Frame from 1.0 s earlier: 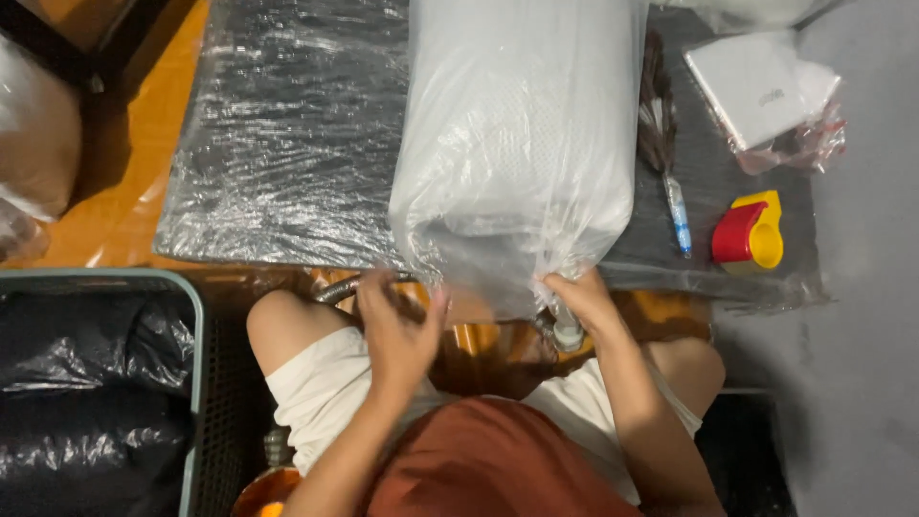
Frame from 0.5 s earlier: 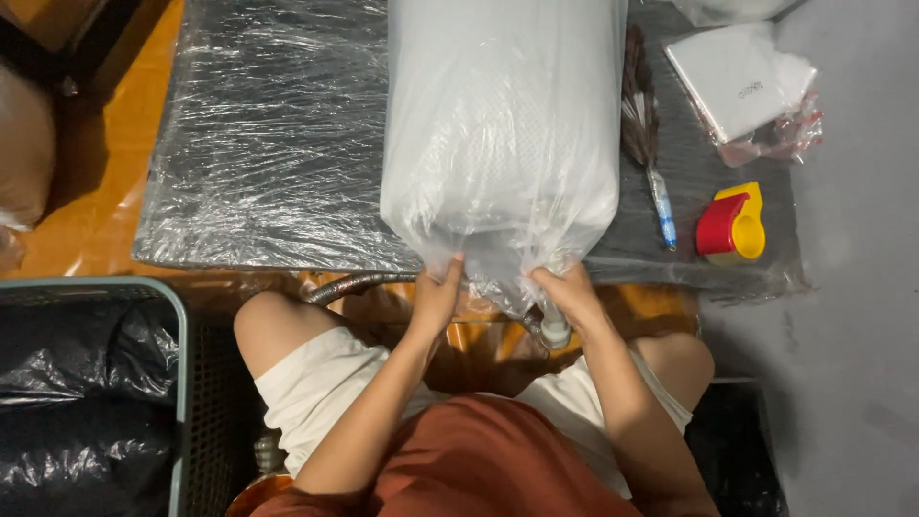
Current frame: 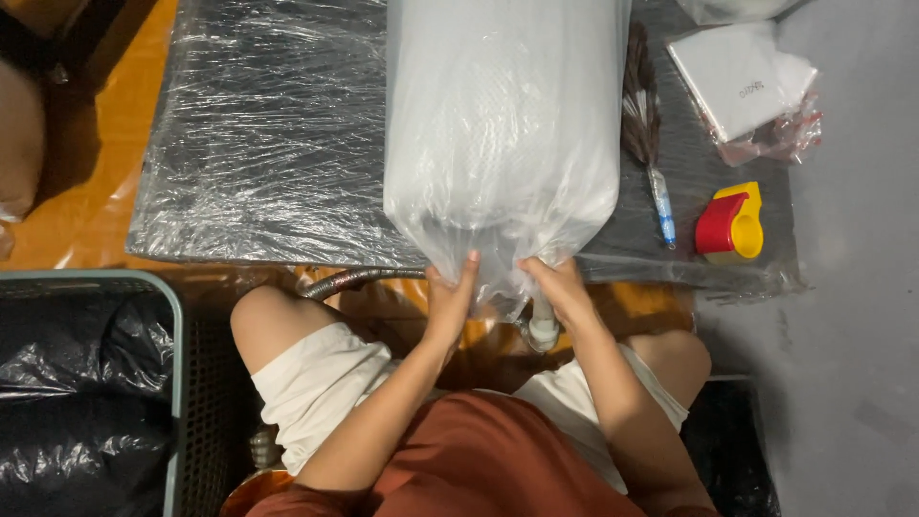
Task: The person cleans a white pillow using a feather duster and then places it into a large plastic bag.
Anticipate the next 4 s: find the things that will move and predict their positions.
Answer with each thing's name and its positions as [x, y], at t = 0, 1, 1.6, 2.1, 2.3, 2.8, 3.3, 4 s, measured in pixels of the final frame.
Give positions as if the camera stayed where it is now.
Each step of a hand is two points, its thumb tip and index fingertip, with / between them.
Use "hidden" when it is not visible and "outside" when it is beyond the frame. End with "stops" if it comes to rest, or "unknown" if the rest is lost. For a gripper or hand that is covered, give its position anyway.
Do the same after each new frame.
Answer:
clear plastic bag with white pillow: [503, 136] [503, 114] [505, 113] [507, 116] [509, 119] [512, 118] [496, 140] [488, 196]
left hand: [483, 251]/[455, 258] [507, 293]/[501, 284] [454, 247]/[432, 252] [491, 230]/[448, 227] [483, 235]/[443, 231] [482, 251]/[429, 222] [469, 265]/[434, 232] outside
right hand: [507, 256]/[538, 251] [478, 264]/[507, 236] [479, 259]/[517, 234] [480, 273]/[515, 252] [476, 284]/[506, 270] [498, 285]/[497, 292] [522, 295]/[511, 289] [505, 277]/[520, 287]

